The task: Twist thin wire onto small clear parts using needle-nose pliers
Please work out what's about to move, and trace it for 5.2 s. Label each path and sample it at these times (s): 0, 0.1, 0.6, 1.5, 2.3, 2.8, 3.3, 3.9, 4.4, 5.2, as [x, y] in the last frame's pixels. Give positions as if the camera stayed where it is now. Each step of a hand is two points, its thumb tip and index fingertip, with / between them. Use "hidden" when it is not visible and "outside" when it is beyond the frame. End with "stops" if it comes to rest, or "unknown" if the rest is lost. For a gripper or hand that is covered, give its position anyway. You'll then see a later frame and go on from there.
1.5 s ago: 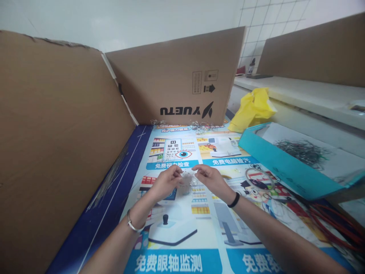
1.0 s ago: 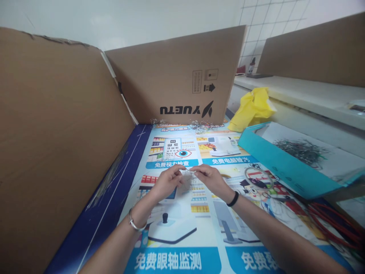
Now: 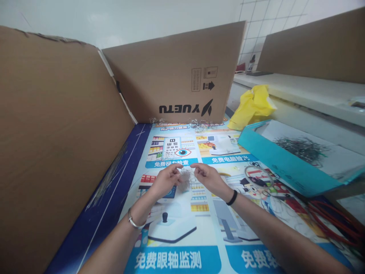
left hand: [181, 175]/[184, 168] [181, 175]/[183, 169] [181, 175]/[181, 170] [181, 173]/[179, 170] [178, 173]/[178, 171] [179, 176]/[179, 175] stops

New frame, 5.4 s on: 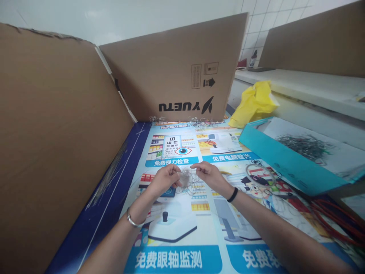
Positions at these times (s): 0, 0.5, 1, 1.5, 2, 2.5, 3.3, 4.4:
thin wire loop ornament with translucent piece: [186, 180] [186, 180] [186, 180] [185, 179] [188, 180] [187, 183] [191, 192] [192, 193]
left hand: [180, 177]/[180, 173] [180, 177]/[182, 171] [180, 175]/[183, 170] [179, 171]/[179, 170] [183, 179]/[183, 175] [183, 180]/[182, 177] [188, 190]/[184, 189] [188, 191]/[185, 187]
right hand: [197, 171]/[191, 168] [197, 171]/[190, 168] [195, 171]/[190, 168] [195, 174]/[192, 175] [193, 179]/[195, 178] [196, 176]/[195, 173] [196, 180]/[193, 178] [200, 177]/[200, 175]

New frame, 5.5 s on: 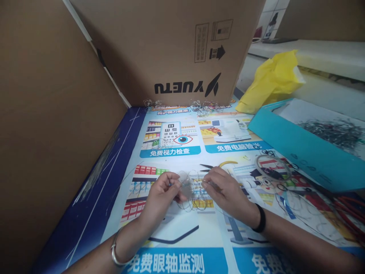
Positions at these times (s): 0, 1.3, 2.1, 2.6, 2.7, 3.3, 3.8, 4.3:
left hand: [183, 182]/[179, 179] [184, 183]/[181, 181] [186, 184]/[182, 183] [187, 187]/[184, 186] [187, 188]/[184, 186] [187, 190]/[185, 188] [186, 186]/[185, 185] [186, 195]/[189, 185]
right hand: [206, 182]/[205, 186] [207, 182]/[200, 181] [202, 192]/[199, 182] [201, 194]/[196, 189] [202, 194]/[195, 191] [203, 201]/[194, 195] [207, 194]/[195, 185] [204, 191]/[196, 184]

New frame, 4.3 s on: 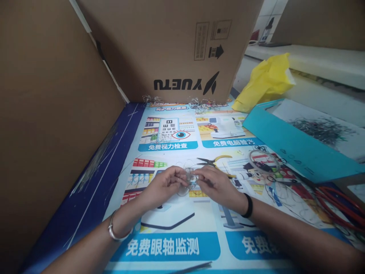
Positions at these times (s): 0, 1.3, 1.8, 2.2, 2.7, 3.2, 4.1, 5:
right hand: [200, 180]/[193, 174] [196, 186]/[194, 180] [196, 184]/[194, 181] [197, 182]/[194, 184] [197, 183]/[194, 179] [201, 185]/[192, 178] [197, 185]/[192, 180] [201, 183]/[195, 183]

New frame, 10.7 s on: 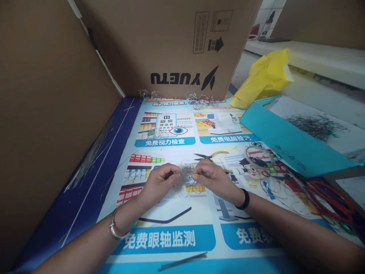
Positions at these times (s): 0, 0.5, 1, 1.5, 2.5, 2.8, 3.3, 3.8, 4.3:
thin wire loop ornament with translucent piece: [186, 178] [186, 178] [186, 178] [187, 177] [187, 176] [187, 175] [186, 178] [194, 194] [194, 194]
left hand: [176, 176]/[182, 174] [178, 176]/[181, 175] [178, 175]/[181, 174] [180, 176]/[181, 172] [183, 179]/[183, 164] [183, 180]/[183, 163] [181, 180]/[181, 170] [184, 191]/[198, 184] [186, 194]/[195, 191]
right hand: [193, 176]/[196, 180] [192, 178]/[194, 180] [190, 180]/[193, 181] [190, 181]/[195, 181] [192, 182]/[191, 184] [192, 182]/[191, 184] [192, 183]/[192, 184] [196, 192]/[196, 195] [196, 196]/[192, 196]

